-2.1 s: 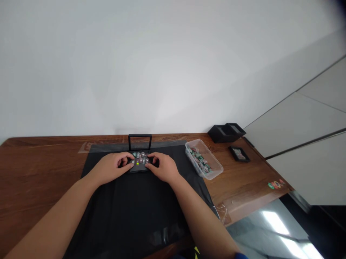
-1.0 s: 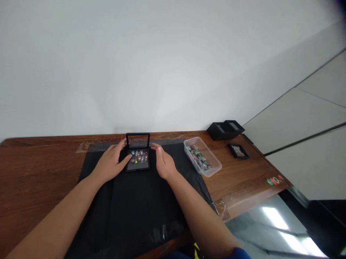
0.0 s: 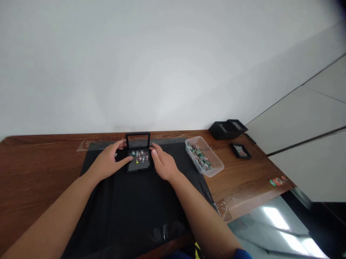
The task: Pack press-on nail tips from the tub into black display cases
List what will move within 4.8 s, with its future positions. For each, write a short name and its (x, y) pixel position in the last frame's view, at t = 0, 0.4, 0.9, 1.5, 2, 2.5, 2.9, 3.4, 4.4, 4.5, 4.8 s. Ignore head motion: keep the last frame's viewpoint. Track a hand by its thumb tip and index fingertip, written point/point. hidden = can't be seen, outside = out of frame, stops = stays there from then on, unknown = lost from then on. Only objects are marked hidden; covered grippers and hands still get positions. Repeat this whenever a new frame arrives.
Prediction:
black hinged display case with clear windows: (138, 156) (139, 156) (139, 157) (139, 157) (136, 157) (139, 159) (139, 172) (145, 184) (145, 181) (146, 178) (148, 171)
left hand: (132, 157)/(127, 141) (126, 156)/(120, 158) (130, 161)/(129, 160) (131, 161)/(129, 162) (129, 152)/(128, 142) (129, 154)/(128, 153) (127, 153)/(134, 148) (137, 187)/(141, 153) (135, 162)/(138, 151) (133, 157)/(135, 147) (130, 154)/(138, 146)
right hand: (152, 151)/(151, 144) (152, 151)/(151, 144) (151, 152)/(150, 145) (150, 152)/(149, 147) (148, 155)/(148, 148) (145, 164)/(154, 141) (155, 149)/(143, 150) (148, 182)/(142, 153) (154, 200)/(142, 167) (153, 196)/(143, 164) (152, 190)/(147, 157)

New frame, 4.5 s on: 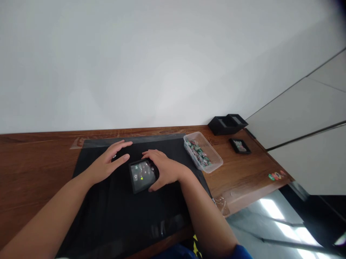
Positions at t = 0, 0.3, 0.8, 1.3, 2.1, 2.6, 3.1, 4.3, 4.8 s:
black hinged display case with clear windows: (143, 175) (144, 168) (142, 165) (142, 163) (142, 165) (140, 164) (140, 164) (140, 159) (141, 159)
left hand: (129, 154)/(131, 143) (125, 151)/(134, 142) (135, 170)/(140, 150) (130, 169)/(138, 150) (128, 174)/(139, 153) (128, 176)/(137, 156) (128, 176)/(138, 154) (129, 168)/(142, 149) (125, 164)/(139, 149)
right hand: (151, 193)/(140, 161) (149, 187)/(143, 154) (145, 185)/(141, 145) (142, 184)/(140, 143) (143, 185)/(138, 146) (141, 186)/(138, 146) (141, 186)/(138, 146) (149, 167)/(141, 146) (139, 179)/(141, 144)

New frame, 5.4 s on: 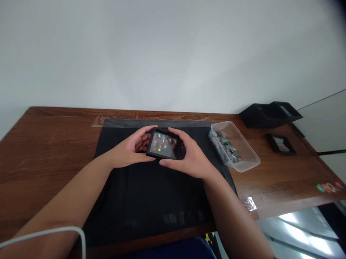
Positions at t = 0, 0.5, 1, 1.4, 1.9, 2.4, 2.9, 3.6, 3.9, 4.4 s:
black hinged display case with clear windows: (164, 145) (163, 146) (163, 152) (164, 153) (162, 151) stops
left hand: (155, 159)/(158, 127) (155, 149)/(154, 135) (156, 147)/(154, 135) (157, 149)/(147, 141) (154, 137)/(150, 138) (154, 136)/(153, 131) (156, 137)/(156, 132) (155, 138)/(149, 131) (153, 137)/(154, 136) (153, 137)/(154, 140)
right hand: (160, 164)/(168, 129) (160, 154)/(165, 131) (170, 137)/(167, 143) (173, 131)/(168, 139) (173, 132)/(169, 142) (171, 133)/(170, 144) (171, 132)/(171, 145) (172, 130)/(172, 144) (173, 129)/(170, 142) (172, 130)/(173, 144)

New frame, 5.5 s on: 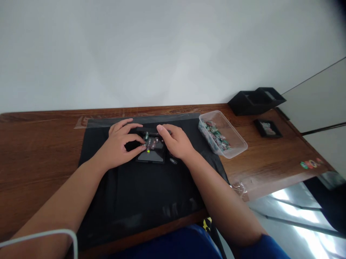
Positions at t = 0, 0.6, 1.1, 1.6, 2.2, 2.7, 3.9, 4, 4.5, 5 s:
left hand: (144, 145)/(143, 144) (138, 145)/(141, 146) (144, 150)/(147, 144) (144, 149)/(147, 144) (146, 148)/(149, 146) (147, 147)/(153, 143) (149, 148)/(152, 137) (150, 149)/(153, 139) (150, 149)/(152, 137) (149, 150)/(151, 134)
right hand: (157, 126)/(160, 139) (157, 126)/(160, 139) (155, 133)/(160, 132) (176, 123)/(175, 127) (167, 140)/(176, 156) (166, 141)/(175, 153) (159, 145)/(156, 135) (159, 144)/(157, 136) (160, 144)/(158, 143) (168, 140)/(166, 138)

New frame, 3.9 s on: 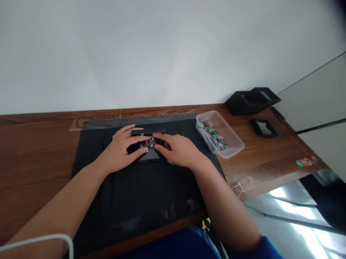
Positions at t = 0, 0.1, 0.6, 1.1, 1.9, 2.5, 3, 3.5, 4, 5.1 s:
dark pink press-on nail tip: (170, 156) (170, 156) (170, 156) (170, 156) (171, 156) (171, 156) (169, 157) (160, 146) (153, 144) (150, 146)
left hand: (146, 149)/(149, 138) (147, 151)/(150, 141) (147, 151)/(149, 138) (146, 151)/(148, 135) (146, 149)/(149, 137) (145, 145)/(149, 132) (144, 144)/(148, 132) (144, 145)/(148, 133) (144, 146)/(148, 133) (142, 147)/(138, 144)
right hand: (156, 147)/(153, 136) (156, 146)/(154, 137) (157, 146)/(156, 144) (165, 141)/(163, 139) (156, 142)/(156, 140) (172, 166)/(171, 158) (172, 161)/(174, 158) (165, 145)/(165, 146) (157, 144)/(154, 144) (157, 144)/(151, 147)

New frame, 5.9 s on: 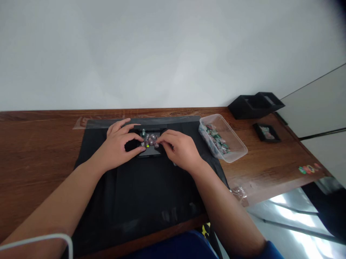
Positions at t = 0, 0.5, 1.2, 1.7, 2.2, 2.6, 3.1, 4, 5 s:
right hand: (164, 142)/(156, 143) (154, 151)/(154, 143) (156, 148)/(159, 142) (161, 143)/(159, 144) (166, 141)/(163, 145) (162, 141)/(162, 142) (160, 147)/(158, 143) (159, 148)/(158, 144) (158, 148)/(155, 140)

